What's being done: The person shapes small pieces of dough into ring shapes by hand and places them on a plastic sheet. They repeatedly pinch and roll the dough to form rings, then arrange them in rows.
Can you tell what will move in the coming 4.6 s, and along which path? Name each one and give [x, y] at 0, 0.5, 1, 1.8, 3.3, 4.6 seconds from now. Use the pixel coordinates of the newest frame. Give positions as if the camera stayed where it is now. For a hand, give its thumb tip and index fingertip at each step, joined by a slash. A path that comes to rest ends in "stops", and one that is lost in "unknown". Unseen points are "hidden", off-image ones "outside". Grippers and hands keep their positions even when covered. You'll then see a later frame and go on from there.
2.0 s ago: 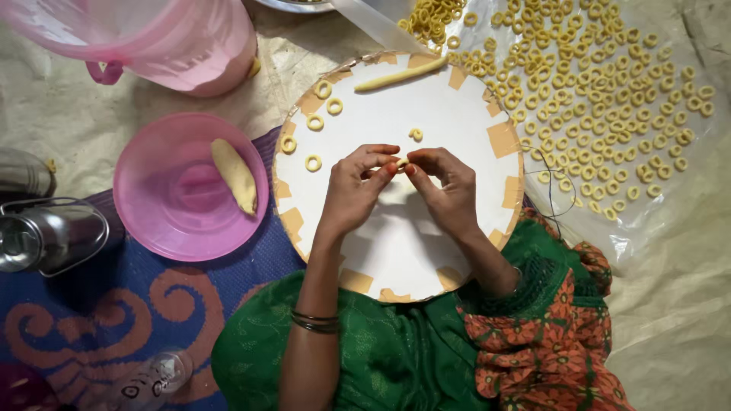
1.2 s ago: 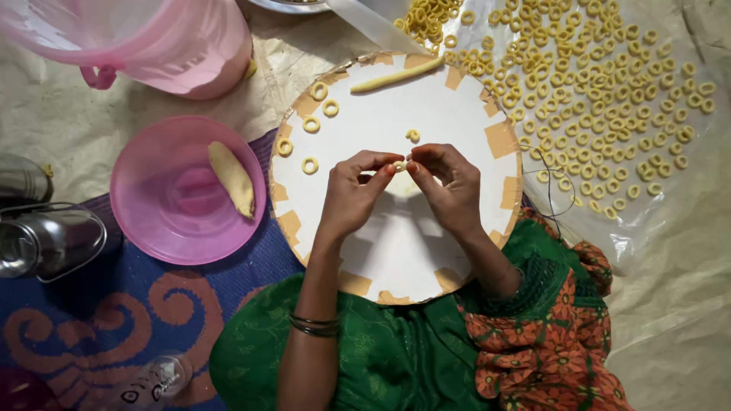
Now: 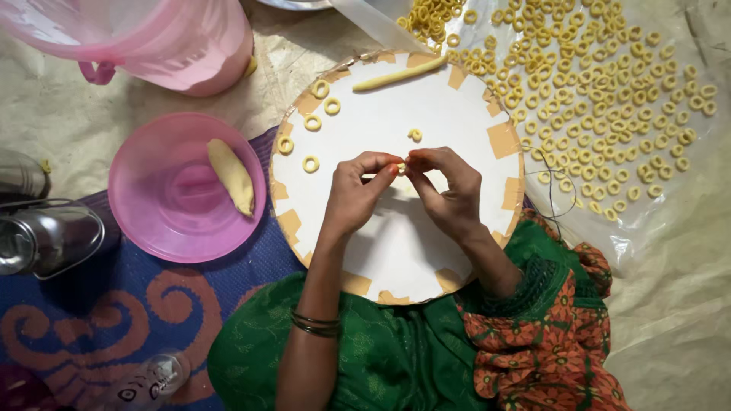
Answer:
yellow dough ring: [401, 168] [401, 176] [402, 172] [400, 166] [402, 168] [426, 154]
left hand: [395, 167]/[401, 162] [395, 180]/[395, 177] [394, 175]/[398, 172] [395, 170]/[396, 171] [395, 171]/[395, 166] [391, 170]/[378, 145]
right hand: [408, 171]/[413, 153] [406, 175]/[411, 155] [414, 172]/[408, 163] [412, 171]/[406, 158] [411, 170]/[406, 157] [436, 156]/[428, 146]

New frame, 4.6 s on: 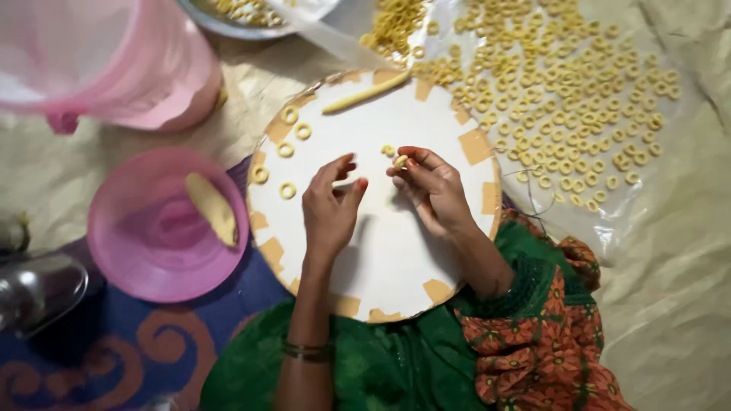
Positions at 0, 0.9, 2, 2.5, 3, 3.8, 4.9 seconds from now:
yellow dough ring: [400, 162] [459, 135] [646, 175] hidden hidden hidden hidden
yellow dough ring: [288, 191] [288, 191] [288, 191] [286, 194] [284, 197] [359, 188] [369, 194]
left hand: [366, 182]/[351, 158] [393, 223]/[366, 158] [394, 225]/[368, 161] [342, 195]/[319, 154] [276, 200]/[275, 187] [353, 192]/[352, 187] [358, 197]/[360, 187]
right hand: [410, 163]/[401, 154] [469, 143]/[466, 130] [653, 173]/[658, 171] [575, 118]/[576, 112] [400, 182]/[390, 173] [368, 208]/[369, 188] [376, 200]/[374, 188]

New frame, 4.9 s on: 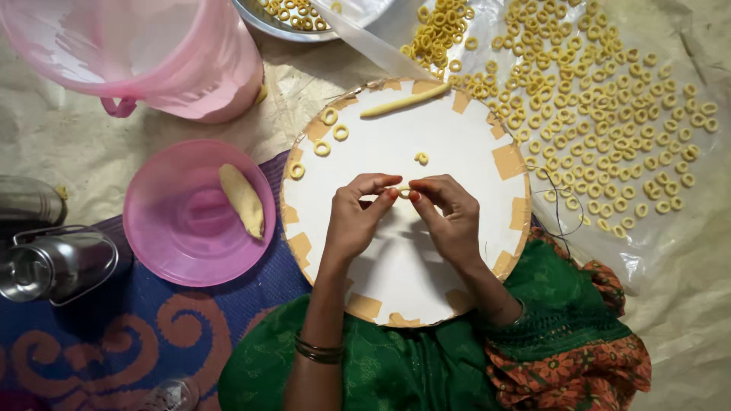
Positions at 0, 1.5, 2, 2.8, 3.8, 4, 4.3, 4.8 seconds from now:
yellow dough ring: [404, 191] [639, 174] [709, 187] hidden hidden hidden hidden hidden
yellow dough ring: [297, 171] [297, 171] [297, 171] [297, 171] [372, 186] [387, 189] [409, 194] [454, 171]
left hand: [397, 191]/[398, 181] [413, 191]/[402, 166] [420, 192]/[410, 169] [421, 195]/[410, 172] [294, 179]/[286, 170] [319, 182]/[309, 176] [407, 192]/[406, 182] [411, 190]/[397, 162]
right hand: [414, 195]/[413, 184] [650, 183]/[655, 178] [718, 184]/outside [721, 149]/[728, 143] [461, 179]/[456, 167] [480, 169]/[481, 150] [436, 185]/[411, 180] [464, 169]/[452, 161]

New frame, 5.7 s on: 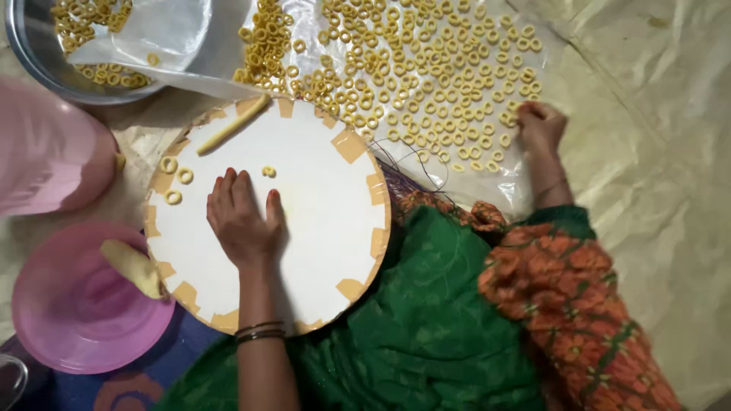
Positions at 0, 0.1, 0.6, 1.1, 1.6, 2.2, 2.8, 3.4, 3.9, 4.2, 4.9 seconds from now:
yellow dough ring: [520, 112] [536, 93] [545, 55] hidden hidden hidden hidden hidden hidden hidden hidden
yellow dough ring: [174, 198] [174, 198] [174, 198] [174, 198] [174, 198] [182, 199] [312, 159] [391, 119] [551, 76] hidden hidden
left hand: [272, 193]/[243, 173] [274, 193]/[244, 174] [275, 194]/[242, 175] [275, 193]/[244, 174] [251, 198]/[229, 185] [176, 205]/[168, 202] [273, 196]/[250, 175] [288, 188]/[245, 170] [295, 187]/[255, 168] [291, 187]/[253, 168] [283, 187]/[232, 181]
right hand: [519, 104]/[520, 99] [538, 92]/[542, 89] [554, 58]/[557, 48] [430, 74]/[428, 65] [306, 188]/[294, 180] [311, 170]/[299, 162] [318, 153]/[302, 152] [397, 111]/[393, 100] [556, 62]/[561, 52] [567, 60]/[563, 52] [284, 128]/[274, 123]

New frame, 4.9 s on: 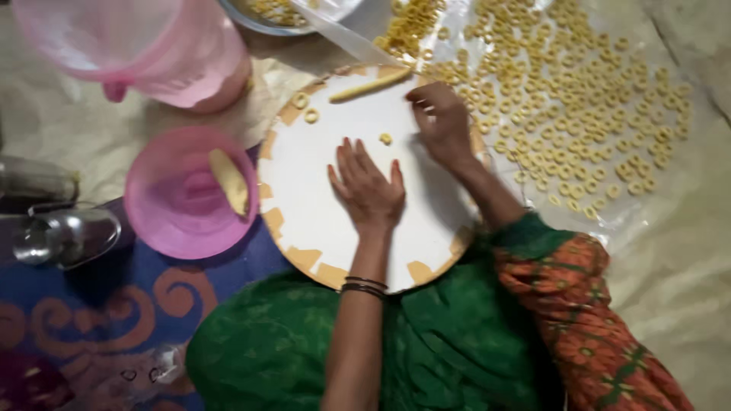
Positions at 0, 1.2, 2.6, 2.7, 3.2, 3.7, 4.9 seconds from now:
yellow dough ring: [311, 116] [540, 131] [489, 136] hidden hidden hidden hidden
yellow dough ring: [300, 100] [300, 100] [300, 100] [300, 100] [300, 100] [300, 100] [530, 160]
right hand: [417, 106]/[411, 98] [541, 132]/[542, 127] [493, 134]/[497, 131] [495, 136]/[497, 133] [514, 110]/[516, 104] [323, 96]/[316, 88] [527, 160]/[532, 154]

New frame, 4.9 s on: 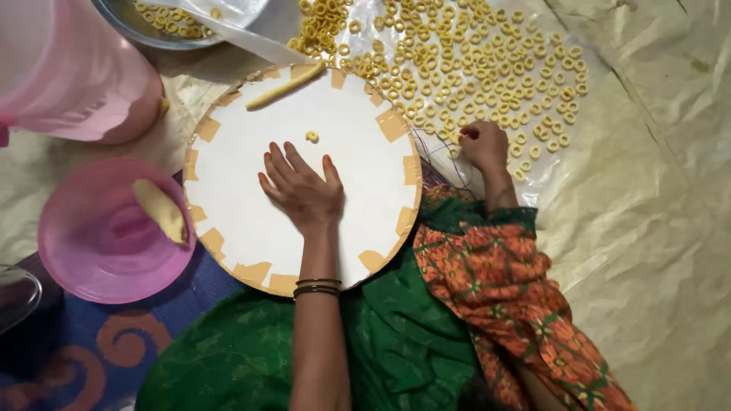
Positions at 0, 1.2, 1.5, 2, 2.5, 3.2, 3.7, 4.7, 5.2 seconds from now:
small curled dough scrap: [312, 137] [312, 137] [312, 137] [284, 114] hidden hidden hidden hidden hidden
rolled dough rope: [286, 87] [286, 87] [286, 87] [286, 87] [284, 90] [303, 168] [289, 138] [295, 154] [302, 168]
left hand: [327, 159]/[286, 146] [329, 157]/[287, 143] [341, 160]/[313, 128] [288, 114]/[287, 99] [274, 101]/[273, 100] [330, 192]/[291, 162] [316, 118]/[270, 88] [334, 148]/[279, 122] [328, 171]/[279, 144]
right hand: [459, 137]/[463, 131] [373, 123]/[373, 115] [353, 131]/[350, 123] [353, 123]/[348, 113] [355, 116]/[352, 107] [353, 124]/[348, 115] stops

